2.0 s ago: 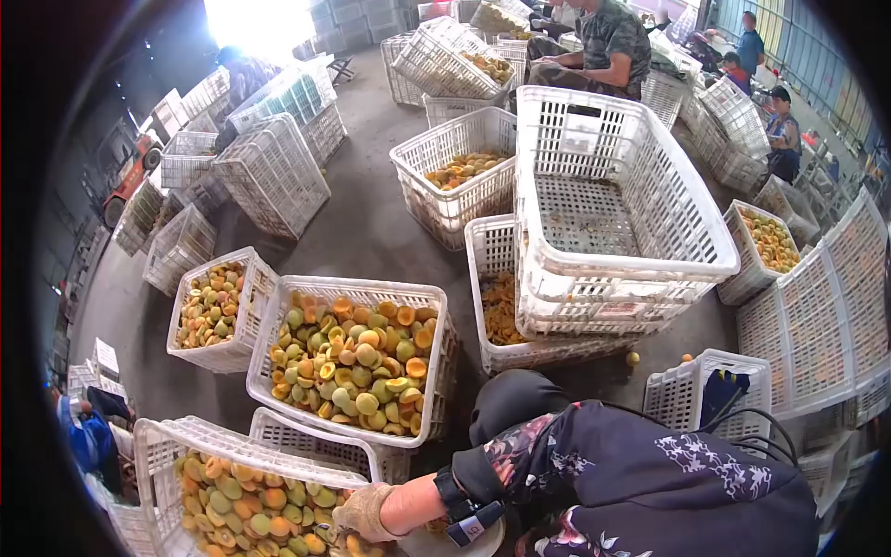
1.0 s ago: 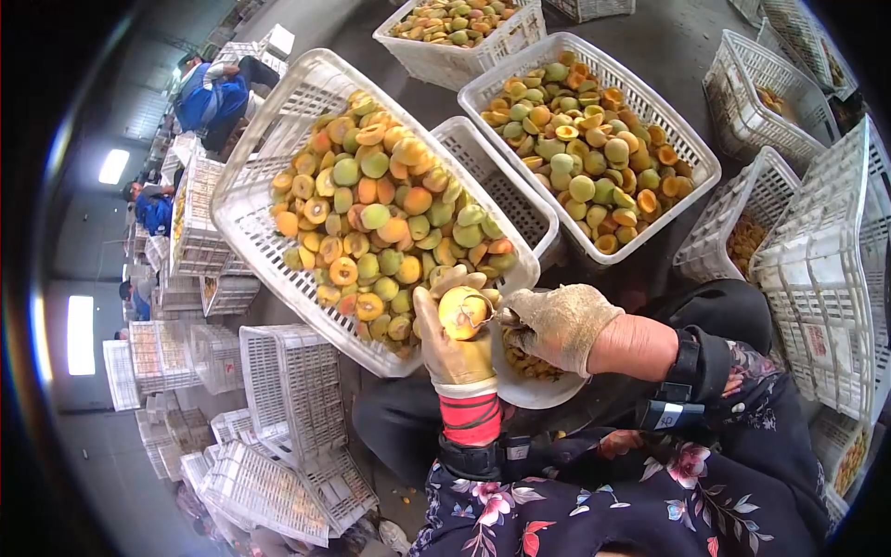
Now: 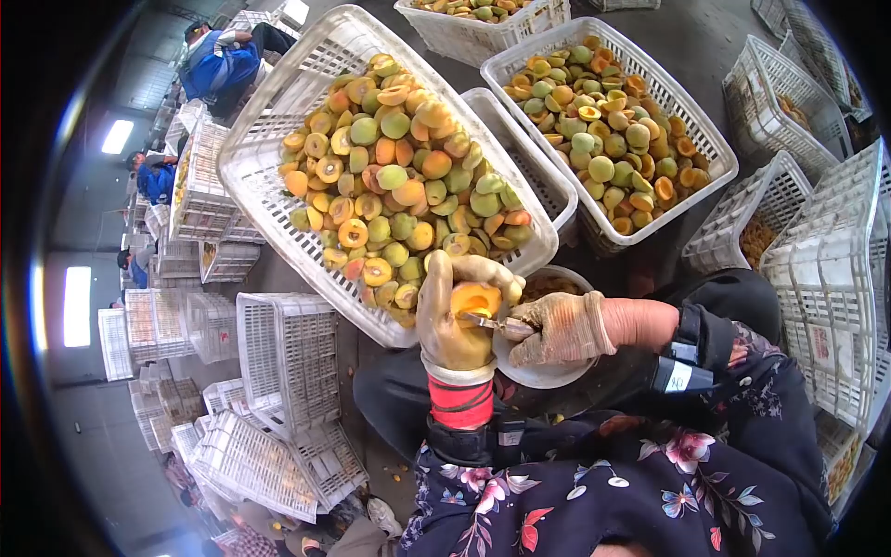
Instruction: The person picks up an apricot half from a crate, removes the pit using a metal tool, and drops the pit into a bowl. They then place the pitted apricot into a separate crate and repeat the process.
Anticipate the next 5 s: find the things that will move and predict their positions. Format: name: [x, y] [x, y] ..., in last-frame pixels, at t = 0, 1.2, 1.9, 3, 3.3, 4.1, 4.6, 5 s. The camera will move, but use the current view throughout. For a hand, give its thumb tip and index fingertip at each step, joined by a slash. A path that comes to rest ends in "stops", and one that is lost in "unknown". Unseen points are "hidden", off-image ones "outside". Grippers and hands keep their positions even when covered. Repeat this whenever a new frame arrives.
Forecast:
metal pitting tool: [494, 324] [529, 114] [491, 201] [479, 267] [480, 311] [484, 314] [488, 323] [487, 327]
orange apricot half: [475, 302] [536, 140] hidden hidden hidden hidden hidden hidden
left hand: [442, 271]/[486, 271] [363, 279]/[364, 266] [408, 268]/[391, 251] [415, 289]/[455, 271] [396, 292]/[437, 267] [421, 279]/[457, 271] [436, 257]/[477, 278] [423, 269]/[475, 282]
right hand: [522, 365]/[522, 359] [545, 153]/[550, 131] [526, 239]/[532, 221] [494, 303]/[512, 286] [504, 331]/[513, 313] [505, 335]/[512, 318] [502, 352]/[506, 335] [498, 362]/[507, 354]

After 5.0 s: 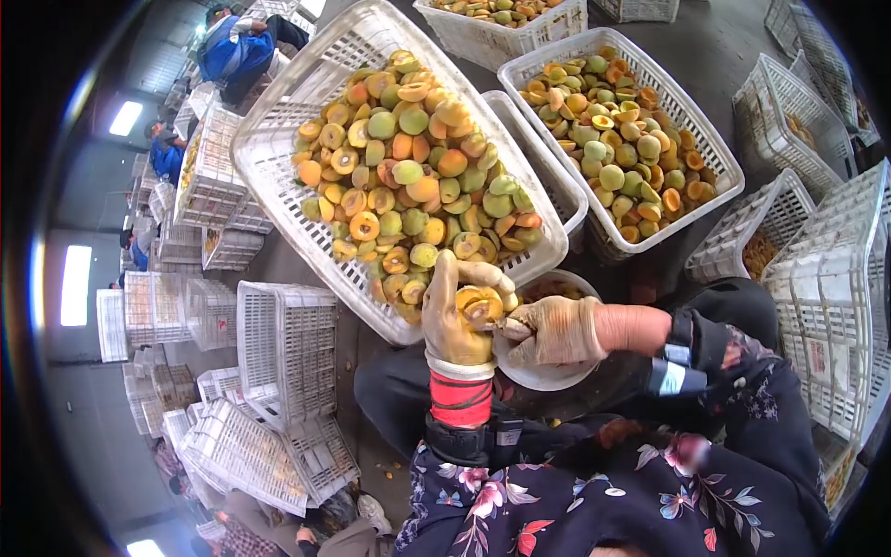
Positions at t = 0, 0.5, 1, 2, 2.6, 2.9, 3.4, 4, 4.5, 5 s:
metal pitting tool: [498, 324] [526, 316] [559, 157] [453, 278] [493, 332] [493, 339] [500, 350] [535, 333] [500, 295] [470, 282]
yellow apricot half: [477, 306] [462, 310] [567, 161] hidden hidden hidden hidden hidden hidden hidden
yellow-green apricot half: hidden hidden [452, 294] [460, 312] [463, 333] [464, 337] [476, 334] [456, 329] [513, 324] hidden
left hand: [442, 262]/[491, 278] [421, 277]/[454, 264] [457, 305]/[484, 292] [449, 312]/[439, 286] [422, 305]/[460, 286] [422, 306]/[465, 286] [434, 293]/[479, 283] [415, 301]/[446, 281] [473, 322]/[503, 308] [457, 326]/[476, 314]
right hand: [508, 359]/[517, 351] [558, 337]/[558, 319] [550, 168]/[555, 149] [465, 311]/[471, 292] [504, 354]/[517, 334] [501, 365]/[519, 347] [506, 380]/[511, 364] [562, 350]/[552, 335] [523, 321]/[522, 302] [474, 292]/[474, 279]

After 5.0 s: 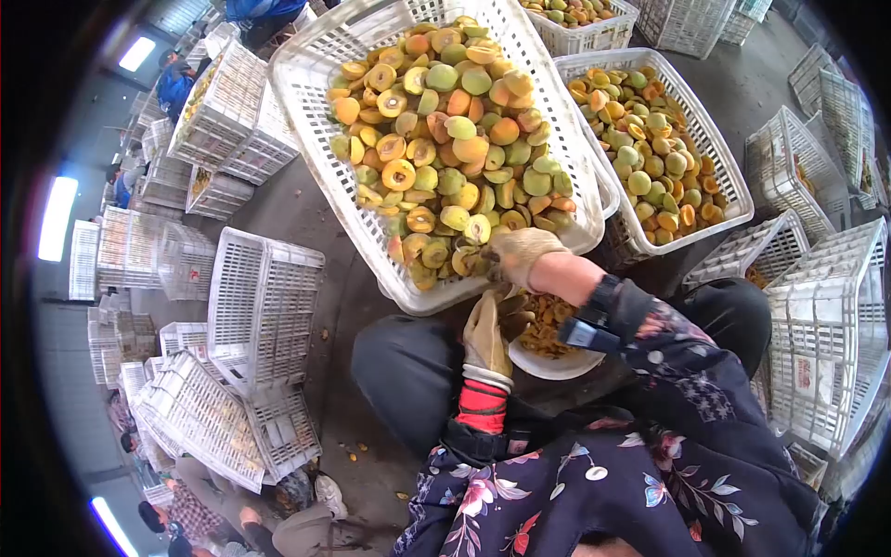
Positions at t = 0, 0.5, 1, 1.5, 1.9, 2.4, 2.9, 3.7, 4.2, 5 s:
metal pitting tool: [511, 250] [480, 237] [520, 250] [539, 280] [540, 306] [535, 326] [536, 333] [536, 316] [531, 321] [520, 321]
green apricot half: [496, 272] [498, 283] [509, 284] [535, 285] [526, 297] [513, 322] [522, 328] [520, 309] [522, 303] [512, 304]
left hand: [488, 294]/[505, 286] [467, 289]/[483, 277] [485, 277]/[497, 256] [548, 283]/[522, 239] [519, 270]/[520, 247] [499, 274]/[527, 264] [535, 301]/[535, 274] [496, 255]/[527, 254] [499, 245]/[529, 245] [492, 248]/[524, 248]
right hand: [506, 263]/[504, 250] [493, 263]/[510, 264] [530, 288]/[530, 283] [537, 313]/[549, 297] [554, 324]/[565, 309] [556, 350]/[567, 328] [562, 351]/[567, 334] [547, 349]/[554, 326] [533, 346]/[535, 336] [521, 368]/[524, 362]

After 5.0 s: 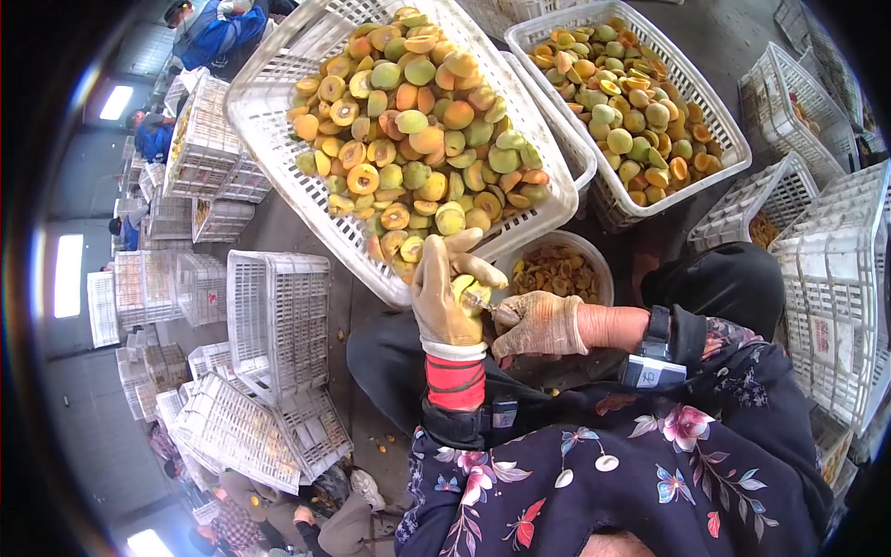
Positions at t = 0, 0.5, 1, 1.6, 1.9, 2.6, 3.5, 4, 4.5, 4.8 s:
metal pitting tool: [489, 308] [499, 316] [516, 294] [447, 226] [453, 220] [503, 270] [495, 321] [497, 320] [514, 281] [573, 186]
green apricot half: [471, 294] [467, 287] [517, 324] hidden hidden hidden hidden hidden hidden hidden
golden apricot half: hidden hidden hidden hidden [466, 276] [480, 297] [478, 303] [475, 304] [490, 300] [561, 220]
left hand: [437, 243]/[474, 236] [416, 242]/[460, 224] [474, 275]/[511, 260] [442, 283]/[467, 271] [429, 282]/[454, 264] [462, 281]/[478, 262] [429, 272]/[484, 281] [427, 272]/[474, 274] [472, 278]/[469, 246] [484, 272]/[517, 257]
right hand: [493, 356]/[500, 349] [510, 346]/[508, 323] [526, 325]/[520, 289] [460, 235]/[462, 213] [462, 254]/[472, 235] [512, 300]/[525, 281] [501, 356]/[509, 357] [505, 359]/[511, 352] [537, 311]/[538, 289] [573, 223]/[582, 206]

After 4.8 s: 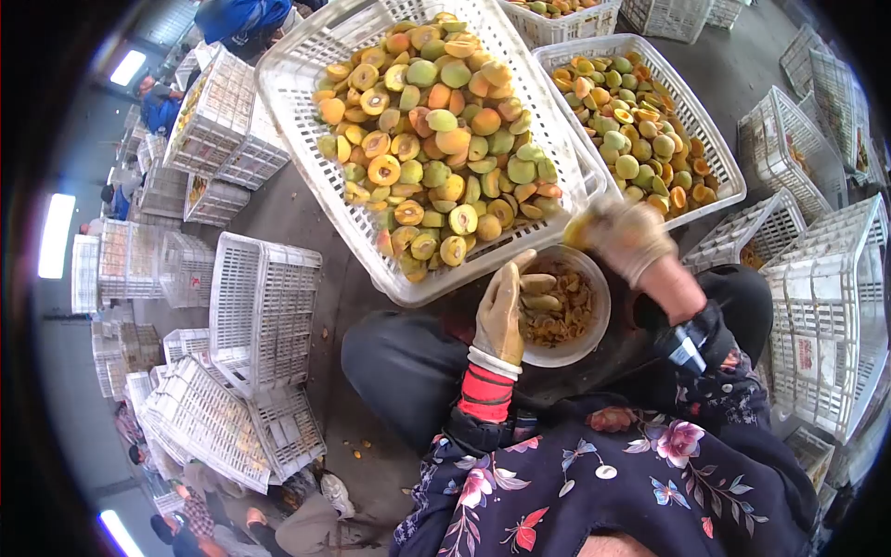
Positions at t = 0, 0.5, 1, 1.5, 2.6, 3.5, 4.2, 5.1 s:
metal pitting tool: [592, 199] [543, 231] [484, 269] [512, 305] [522, 311] [528, 303] [515, 300] [518, 320]
yellow apricot half: [452, 249] [449, 253] [474, 293] [486, 295] [508, 295] [504, 284] [507, 283] [506, 304]
left hand: [506, 270]/[535, 260] [440, 282]/[461, 271] [456, 277]/[475, 264] [447, 261]/[500, 263] [476, 250]/[517, 260] [477, 235]/[516, 256] [476, 235]/[519, 246] [466, 256]/[506, 271]
right hand: [589, 233]/[598, 219] [452, 256]/[447, 242] [500, 296]/[503, 275] [525, 328]/[536, 308] [526, 340]/[521, 326] [528, 353]/[536, 348] [529, 328]/[535, 313] [523, 342]/[527, 329]

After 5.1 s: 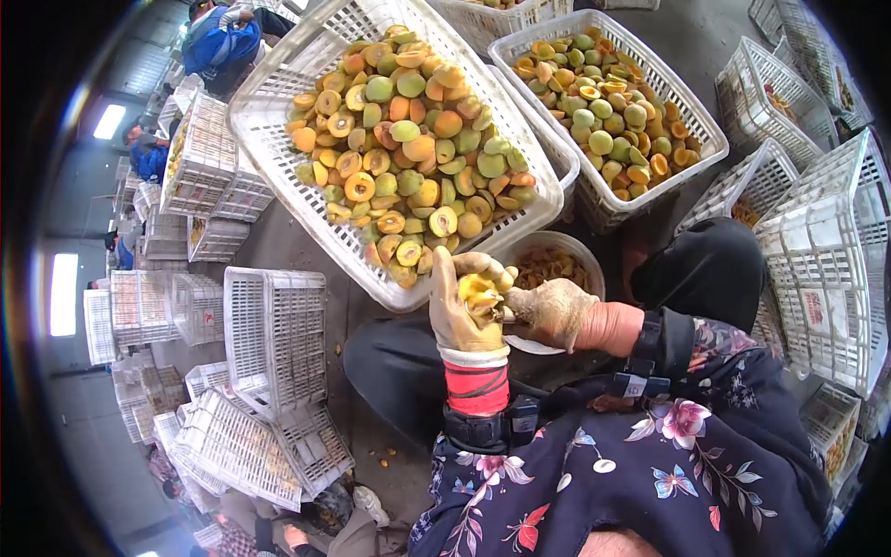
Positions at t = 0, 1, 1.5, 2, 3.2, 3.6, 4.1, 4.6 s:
metal pitting tool: [498, 311] [618, 161] hidden hidden [493, 288] [487, 299] [491, 309] [492, 325]
yellow apricot half: [479, 297] [614, 178] hidden hidden hidden hidden hidden hidden
pale yellow-green apricot half: [443, 221] [443, 221] [437, 226] [444, 234] [466, 283] [465, 293] [472, 290] [474, 298]
left hand: [430, 257]/[473, 265] [473, 287]/[502, 276] [437, 288]/[461, 270] [428, 283]/[457, 268] [429, 273]/[450, 256] [419, 260]/[432, 235] [432, 253]/[442, 224] [440, 253]/[483, 255]
right hand: [505, 332]/[510, 319] [616, 171]/[618, 163] [440, 231]/[444, 212] [457, 235]/[456, 228] [498, 310]/[509, 292] [497, 320]/[511, 300] [497, 333]/[492, 322] [500, 350]/[493, 334]

